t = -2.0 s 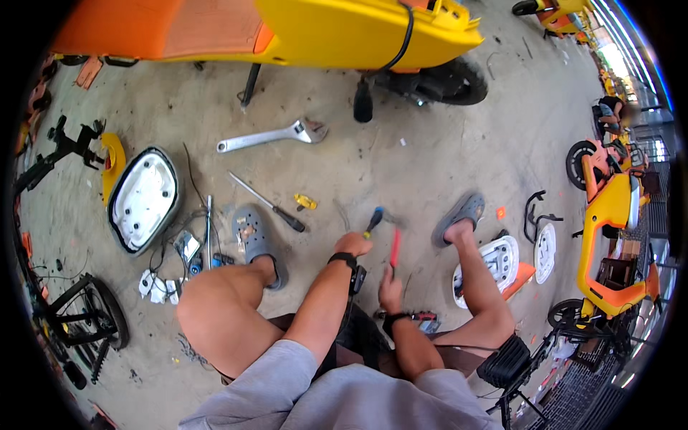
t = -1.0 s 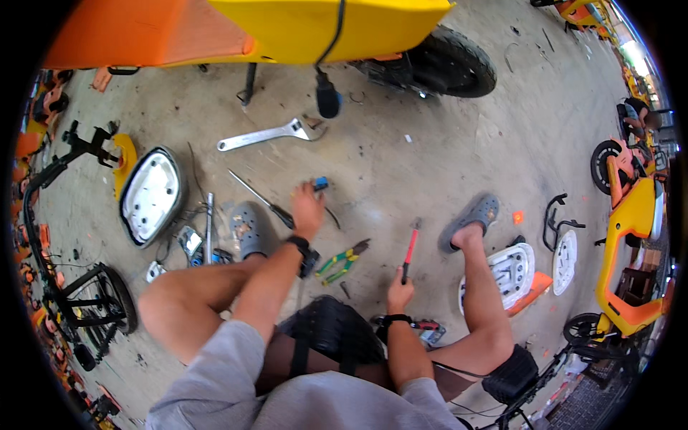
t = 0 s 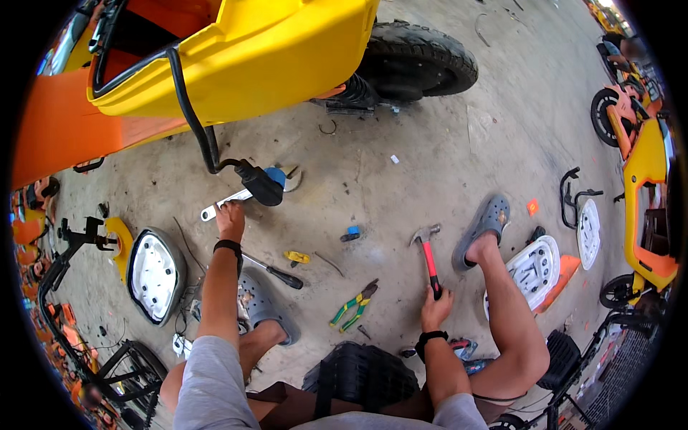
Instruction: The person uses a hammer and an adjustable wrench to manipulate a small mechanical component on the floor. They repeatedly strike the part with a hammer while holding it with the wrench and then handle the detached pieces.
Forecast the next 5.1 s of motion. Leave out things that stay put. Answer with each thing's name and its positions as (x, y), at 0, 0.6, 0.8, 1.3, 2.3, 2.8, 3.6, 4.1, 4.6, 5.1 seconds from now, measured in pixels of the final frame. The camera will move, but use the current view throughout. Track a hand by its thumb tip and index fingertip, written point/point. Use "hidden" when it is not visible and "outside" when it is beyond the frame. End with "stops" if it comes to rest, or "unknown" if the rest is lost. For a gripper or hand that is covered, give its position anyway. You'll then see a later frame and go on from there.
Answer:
red-handled claw hammer: (431, 263) (412, 273) (481, 246) (460, 258) (399, 288) (379, 282) (390, 327) (402, 374) stops
large silver adjustable wrench: (245, 196) (245, 200) (271, 196) (312, 180) (148, 334) hidden hidden hidden hidden hidden
left hand: (237, 215)/(233, 202) (227, 215)/(223, 207) (252, 209)/(246, 204) (272, 200)/(268, 190) (152, 362)/(148, 359) (220, 349)/(215, 341) outside outside/(382, 424) outside outside
right hand: (431, 287)/(440, 287) (399, 285)/(395, 292) (458, 269)/(449, 278) unknown

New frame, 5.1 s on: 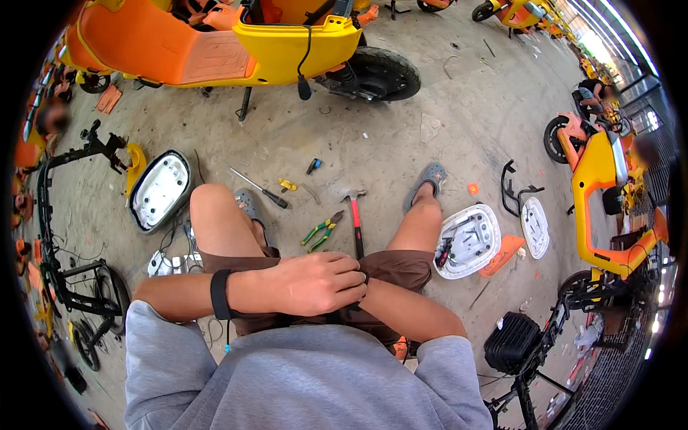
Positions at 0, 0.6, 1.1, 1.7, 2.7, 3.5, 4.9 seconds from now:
left hand: (349, 297)/(365, 286) (389, 234)/(385, 237) (393, 229)/(386, 222) (400, 260)/(409, 247) (393, 291)/(396, 277) (394, 262)/(388, 267) (285, 204)/(279, 219)
right hand: (276, 290)/(287, 290) (396, 145)/(389, 151) (428, 126)/(425, 128) (319, 204)/(322, 204) (290, 251)/(296, 249) (349, 189)/(353, 184) (350, 240)/(359, 240)

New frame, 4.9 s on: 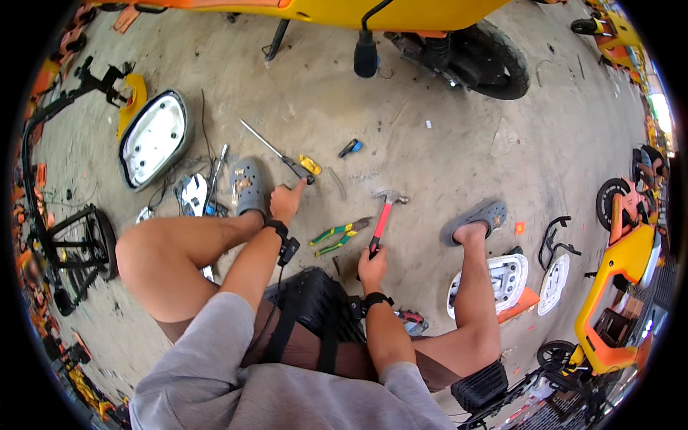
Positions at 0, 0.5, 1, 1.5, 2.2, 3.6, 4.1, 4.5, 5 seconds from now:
red-handled claw hammer: (381, 225) (392, 225) (414, 237) (410, 238) (392, 260) (414, 223) (420, 248) (418, 253) (416, 251)
large silver adjustable wrench: (196, 210) (196, 210) (196, 210) (196, 210) (196, 210) (89, 232) (332, 191) (332, 208) (331, 200)
small blue and black component: (350, 148) (350, 148) (379, 176) (386, 181) stops
left hand: (301, 182)/(291, 196) (340, 174)/(330, 167) (371, 181)/(365, 174) (342, 240)/(332, 234) (133, 264)/(148, 265) (114, 291)/(112, 286) (306, 248)/(298, 241) (306, 241)/(298, 229) (301, 226)/(298, 214)
right hand: (368, 248)/(378, 248) (379, 246)/(392, 240) (401, 244)/(397, 239) (394, 239)/(396, 240) (402, 242)/(406, 248) (393, 213)/(397, 209) (404, 227)/(394, 228) (404, 233)/(394, 237) (405, 236)/(397, 238)

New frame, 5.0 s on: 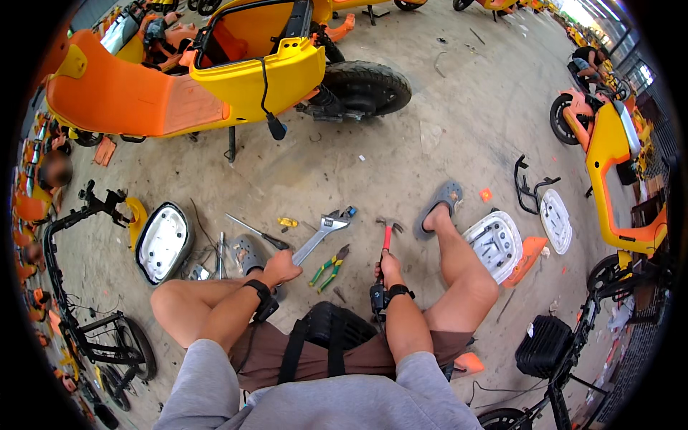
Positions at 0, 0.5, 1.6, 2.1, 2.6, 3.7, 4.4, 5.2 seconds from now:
red-handled claw hammer: (386, 246) (383, 245) (370, 226) (362, 225) (357, 228) (365, 228) (360, 239) (372, 244)
large silver adjustable wrench: (312, 243) (307, 232) (323, 203) (321, 203) (331, 204) (321, 194) (336, 190) (339, 180)
left hand: (295, 268)/(290, 262) (288, 248)/(283, 240) (304, 201)/(299, 197) (301, 201)/(301, 197) (317, 197)/(318, 193) (314, 154)/(315, 170) (332, 148)/(333, 161) (353, 156)/(347, 170)
right hand: (385, 249)/(380, 254) (382, 251)/(376, 255) (368, 243)/(375, 236) (360, 244)/(366, 236) (355, 248)/(364, 237) (355, 244)/(364, 243) (362, 244)/(364, 253) (371, 248)/(371, 258)

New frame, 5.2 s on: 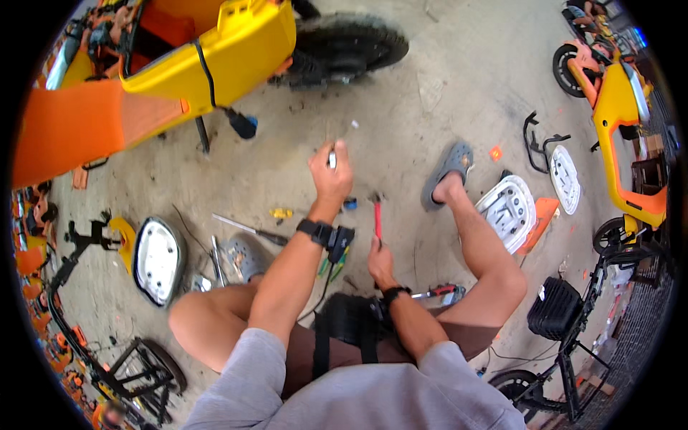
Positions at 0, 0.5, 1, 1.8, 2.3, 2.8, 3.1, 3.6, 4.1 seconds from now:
red-handled claw hammer: (378, 225) (370, 209) (405, 202) (394, 231) (393, 235) (391, 234) (392, 234) (368, 209) (325, 194)
large silver adjustable wrench: (333, 168) (336, 177) (344, 194) (317, 205) (333, 204) (340, 201) (347, 196) (333, 208) (303, 215)
small blue and black component: (349, 204) (347, 211) (349, 215) (352, 221) (361, 223) (364, 223) (364, 221) (359, 220) (329, 212)
left hand: (348, 141)/(342, 158) (351, 154)/(344, 169) (350, 172)/(344, 187) (296, 172)/(293, 194) (321, 167)/(313, 188) (337, 159)/(326, 180) (347, 157)/(335, 177) (320, 175)/(315, 197) (279, 192)/(279, 214)
right hand: (378, 231)/(379, 238) (376, 220)/(375, 232) (396, 224)/(392, 231) (388, 244)/(383, 255) (387, 246)/(382, 256) (386, 246)/(381, 257) (385, 245)/(379, 257) (354, 231)/(363, 234) (332, 220)/(337, 209)

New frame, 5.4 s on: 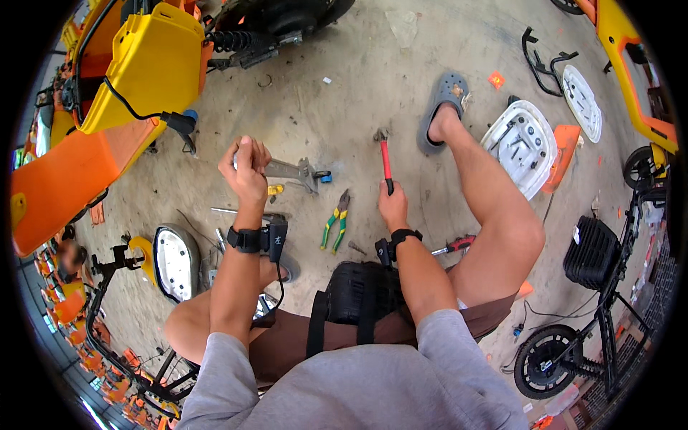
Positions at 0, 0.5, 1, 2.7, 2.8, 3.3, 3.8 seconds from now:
red-handled claw hammer: (387, 164) (386, 165) (343, 181) (359, 170) (364, 159) (358, 188) (352, 171)
large silver adjustable wrench: (281, 169) (281, 165) (278, 165) (271, 185) (273, 189) (270, 192) (267, 199)
left hand: (248, 136)/(251, 159) (251, 126)/(254, 150) (267, 126)/(265, 149) (254, 150)/(262, 167) (256, 155)/(264, 172) (237, 164)/(246, 180) (246, 170)/(256, 184)
right hand: (383, 181)/(387, 187) (381, 183)/(385, 191) (344, 200)/(350, 207) (358, 188)/(357, 200) (363, 176)/(360, 189) (360, 199)/(364, 210) (351, 189)/(354, 198)

